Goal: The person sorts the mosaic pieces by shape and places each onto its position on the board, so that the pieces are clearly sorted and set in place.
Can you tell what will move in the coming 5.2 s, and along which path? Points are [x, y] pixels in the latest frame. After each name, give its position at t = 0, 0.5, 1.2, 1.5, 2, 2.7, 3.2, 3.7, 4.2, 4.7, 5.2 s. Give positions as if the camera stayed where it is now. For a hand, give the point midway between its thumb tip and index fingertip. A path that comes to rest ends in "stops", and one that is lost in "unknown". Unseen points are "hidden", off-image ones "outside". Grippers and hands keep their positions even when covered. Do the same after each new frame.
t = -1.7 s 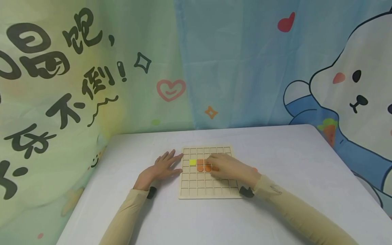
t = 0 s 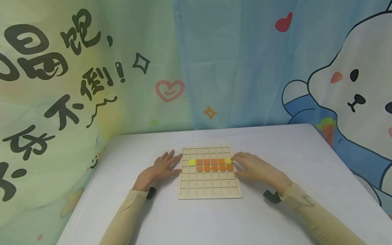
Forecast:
orange round mosaic piece: [253, 170] [253, 170] [253, 170] [252, 170] [252, 168] [248, 167] [242, 166] [234, 167] [228, 167] [219, 168] [214, 167]
right hand: [237, 166] [246, 164] [254, 169] [255, 169] [255, 168] [250, 166] [245, 165] [236, 166] [231, 168] [222, 168] [219, 169]

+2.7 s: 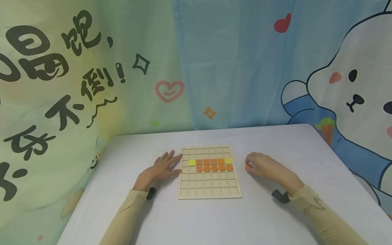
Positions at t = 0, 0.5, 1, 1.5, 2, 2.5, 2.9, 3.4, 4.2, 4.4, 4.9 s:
orange round mosaic piece: [247, 167] [241, 166] [234, 167] [228, 167] [219, 168] [214, 167] [209, 167] [205, 166] [195, 168] [193, 168] [192, 168]
right hand: [250, 166] [244, 165] [236, 166] [231, 167] [222, 168] [219, 169] [213, 169] [209, 167] [199, 167] [197, 166] [195, 168]

